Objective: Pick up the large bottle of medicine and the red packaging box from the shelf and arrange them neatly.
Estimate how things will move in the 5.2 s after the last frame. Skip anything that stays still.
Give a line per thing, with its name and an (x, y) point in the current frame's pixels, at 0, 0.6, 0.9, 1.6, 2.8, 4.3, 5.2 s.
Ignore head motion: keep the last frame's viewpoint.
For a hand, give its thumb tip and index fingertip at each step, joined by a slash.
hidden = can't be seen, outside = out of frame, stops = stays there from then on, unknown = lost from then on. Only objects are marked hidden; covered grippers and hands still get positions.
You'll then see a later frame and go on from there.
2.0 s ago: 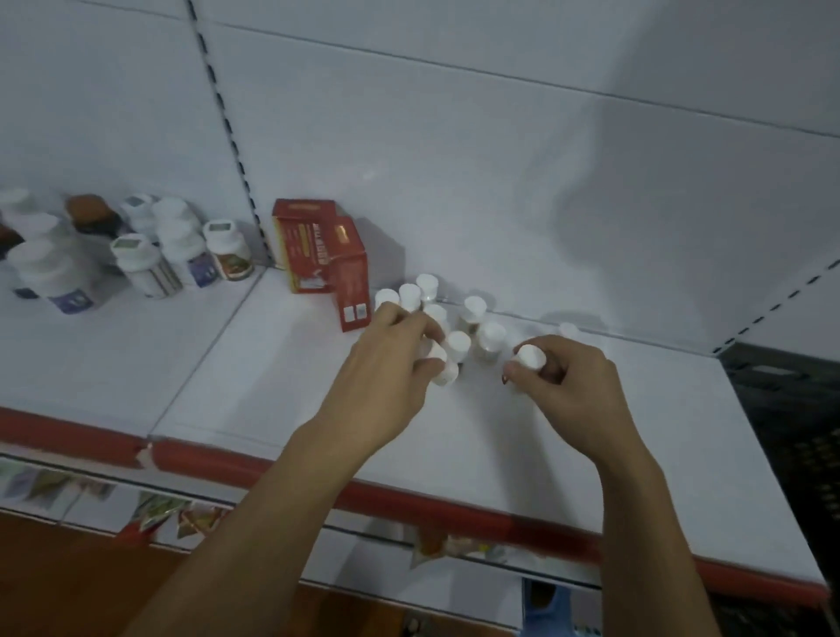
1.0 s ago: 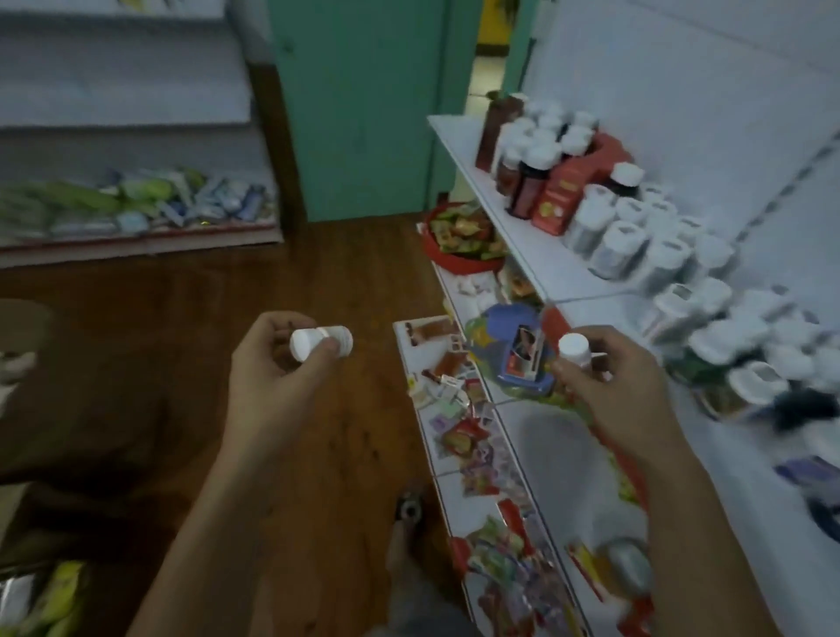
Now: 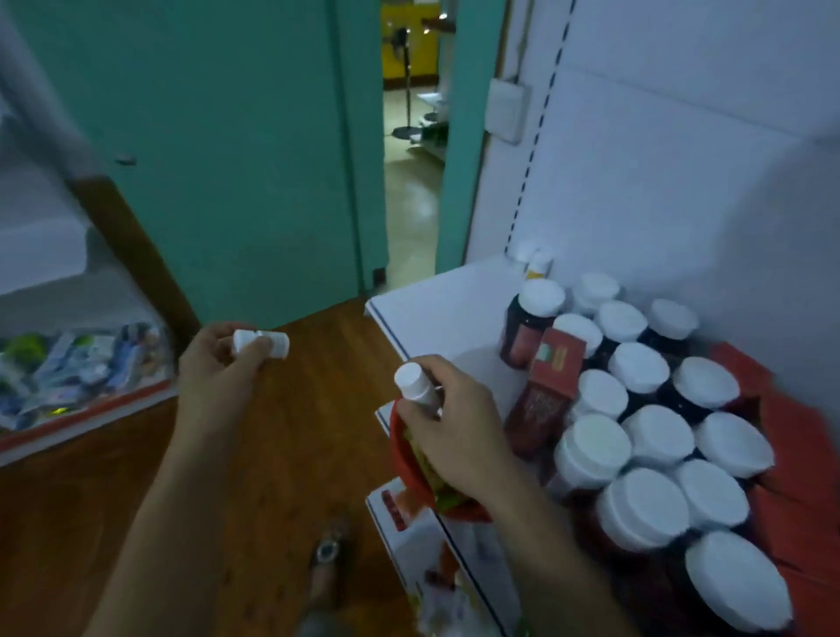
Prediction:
small white bottle with pale label: (261, 344) (464, 245) (509, 254) stops
small white bottle with red label: (416, 387) (509, 273) (535, 272) stops
large dark bottle with red label: (530, 323) (530, 323) (530, 323) (533, 315) (677, 425) hidden hidden
large dark bottle with white and orange label: (617, 331) (617, 331) (617, 331) (614, 326) outside hidden hidden
left hand: (269, 336)/(261, 330) (462, 254)/(470, 238) (507, 261)/(519, 245) (520, 279)/(550, 257) (701, 311)/(715, 328) unknown
right hand: (401, 402)/(399, 375) (492, 270)/(511, 258) (513, 274)/(553, 256) (604, 291)/(636, 291) unknown

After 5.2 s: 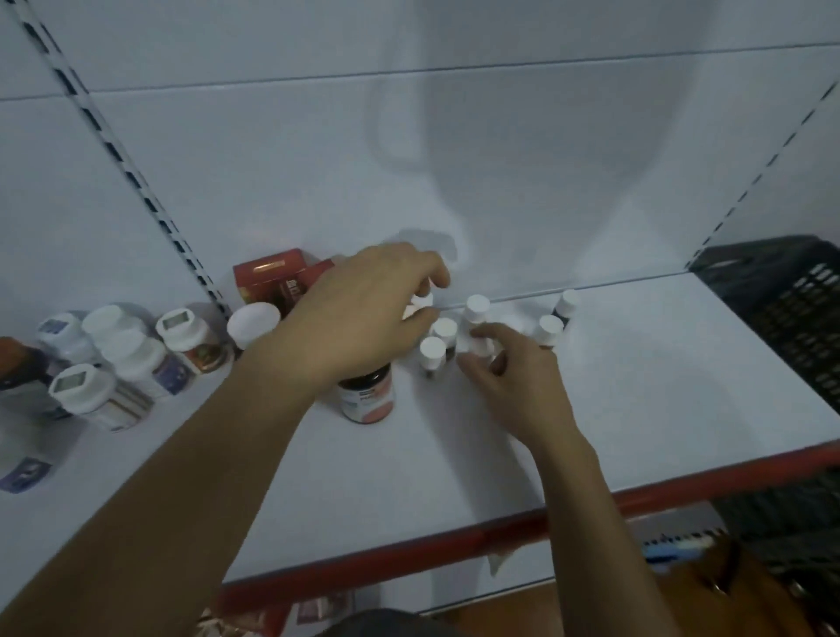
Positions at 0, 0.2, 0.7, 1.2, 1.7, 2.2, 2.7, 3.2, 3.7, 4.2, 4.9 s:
small white bottle with red label: hidden hidden (444, 287) outside hidden hidden hidden outside outside outside outside
small white bottle with red label: (483, 351) (498, 367) (535, 340) (212, 308) outside hidden hidden outside outside outside outside
left hand: (437, 307)/(448, 279) (462, 338)/(470, 303) (445, 277)/(463, 269) outside unknown
right hand: (464, 354)/(474, 334) (482, 374)/(490, 361) (515, 346)/(528, 330) (200, 310)/(209, 283) outside unknown

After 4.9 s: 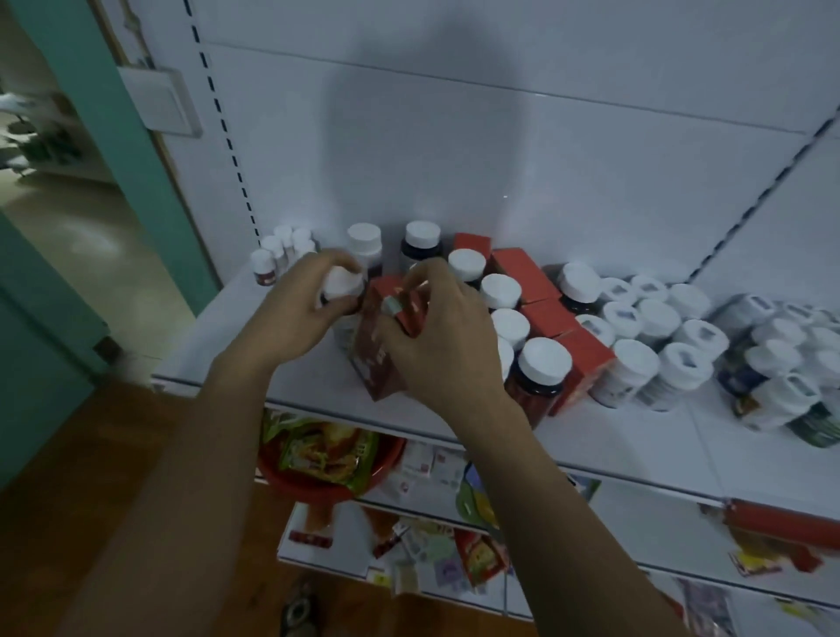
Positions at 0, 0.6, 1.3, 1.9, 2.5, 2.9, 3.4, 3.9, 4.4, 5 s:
large dark bottle with white and orange label: (343, 302) (725, 339) outside outside outside outside outside outside outside hidden
red packaging box: (385, 338) outside outside outside outside outside outside outside outside hidden
left hand: (361, 296)/(360, 271) (791, 302)/(796, 286) outside outside outside outside outside outside outside unknown
right hand: (381, 307)/(407, 291) outside outside outside outside outside outside outside outside outside

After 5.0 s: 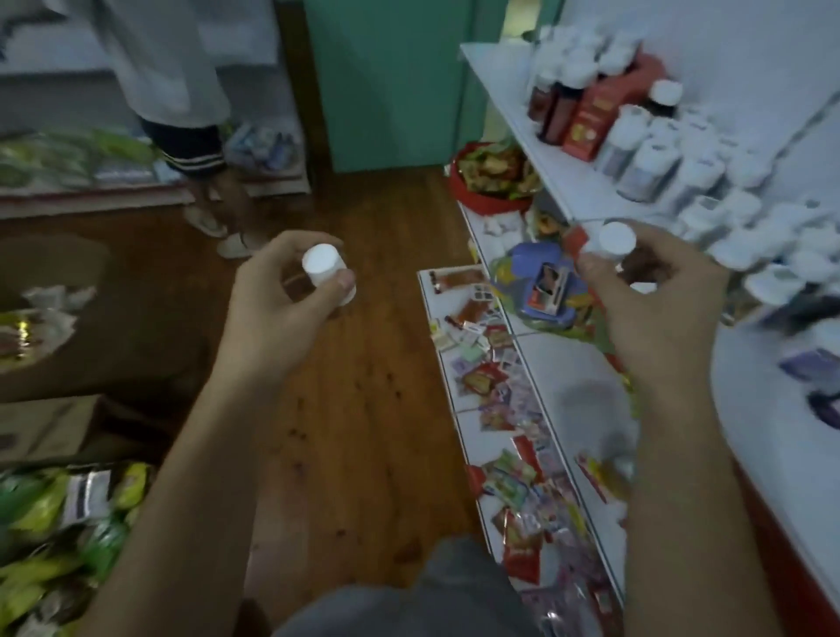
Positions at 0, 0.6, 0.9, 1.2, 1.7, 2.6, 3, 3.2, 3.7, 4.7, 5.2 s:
small white bottle with red label: hidden (556, 52) (556, 52) (556, 52) (556, 52) (556, 52) (556, 52) (558, 40) (569, 9) outside outside
small white bottle with pale label: (328, 272) (329, 92) (366, 67) (431, 26) (498, 34) outside (550, 3) (552, 4) outside hidden hidden
small white bottle with red label: (610, 244) (449, 73) (459, 47) (493, 33) (528, 54) (585, 22) (577, 41) stops
left hand: (353, 270)/(348, 248) (346, 74)/(338, 57) (376, 47)/(372, 36) (436, 15)/(439, 6) (500, 31)/(507, 22) (552, 3)/outside (551, 5)/outside (552, 7)/outside (553, 3)/outside (551, 27)/(559, 19) (553, 19)/(560, 24)
right hand: (589, 254)/(602, 236) (438, 74)/(444, 56) (450, 45)/(456, 28) (483, 29)/(491, 15) (519, 44)/(532, 38) (579, 19)/(592, 10) (573, 35)/(588, 28) (555, 39)/(574, 30) (564, 47)/(579, 33) (593, 38)/(609, 21) (571, 39)/(580, 22)

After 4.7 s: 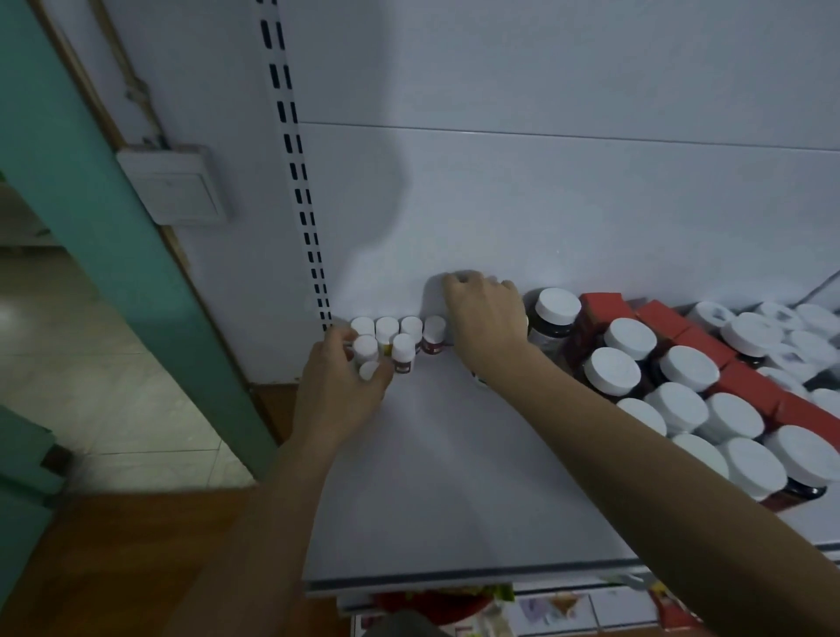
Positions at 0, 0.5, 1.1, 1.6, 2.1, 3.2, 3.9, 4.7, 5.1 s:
small white bottle with red label: (403, 352) (403, 352) (428, 335) stops
small white bottle with red label: (370, 373) (370, 373) (370, 373) (383, 381) (439, 352) hidden hidden hidden hidden
large white bottle with red label: (501, 341) (501, 341) (501, 341) (501, 341) (501, 341) (609, 290) outside outside outside
large dark bottle with white and orange label: (553, 320) (553, 320) (553, 320) (553, 320) (553, 320) outside outside outside outside
left hand: (391, 359)/(363, 335) (376, 348)/(352, 331) (377, 351)/(388, 334) (348, 349)/(368, 343) (402, 361)/(380, 324) (638, 251)/(610, 210) outside outside outside
right hand: (478, 319)/(460, 285) (447, 345)/(435, 320) (410, 362)/(414, 339) (369, 382)/(377, 368) (439, 374)/(440, 329) outside outside outside outside

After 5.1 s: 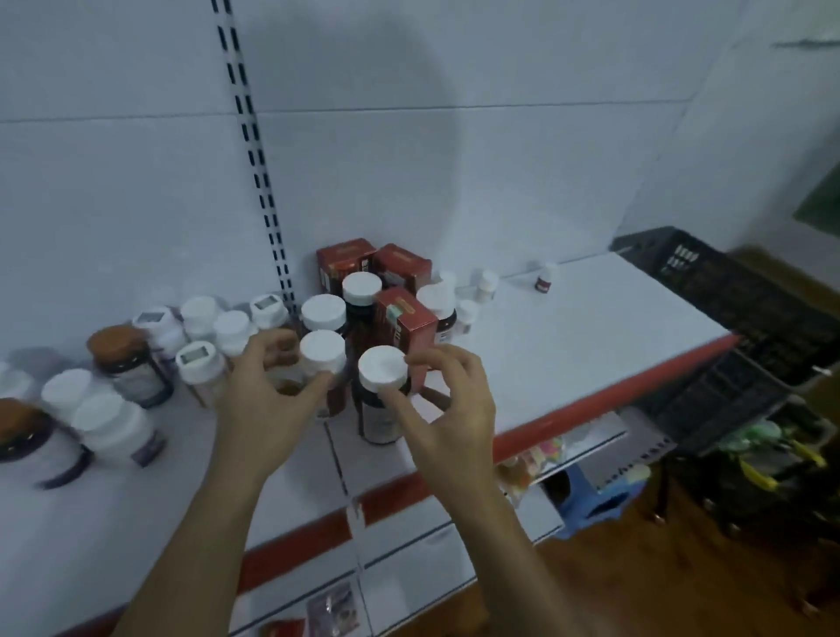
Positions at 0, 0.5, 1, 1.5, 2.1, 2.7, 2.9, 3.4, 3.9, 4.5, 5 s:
small white bottle with pale label: (465, 317) (465, 317) (471, 316) (477, 316) (267, 396) hidden hidden hidden hidden hidden hidden
small white bottle with red label: (546, 277) (546, 277) (546, 277) (541, 275) (397, 244) hidden hidden hidden hidden hidden hidden
left hand: (330, 370)/(294, 334) (352, 305)/(356, 287) (517, 302)/(519, 276) (489, 320)/(478, 291) (292, 390)/(268, 344) unknown
right hand: (387, 387)/(407, 360) (479, 377)/(473, 371) (554, 319)/(552, 310) (536, 282)/(530, 269) (383, 262)/(383, 234) unknown

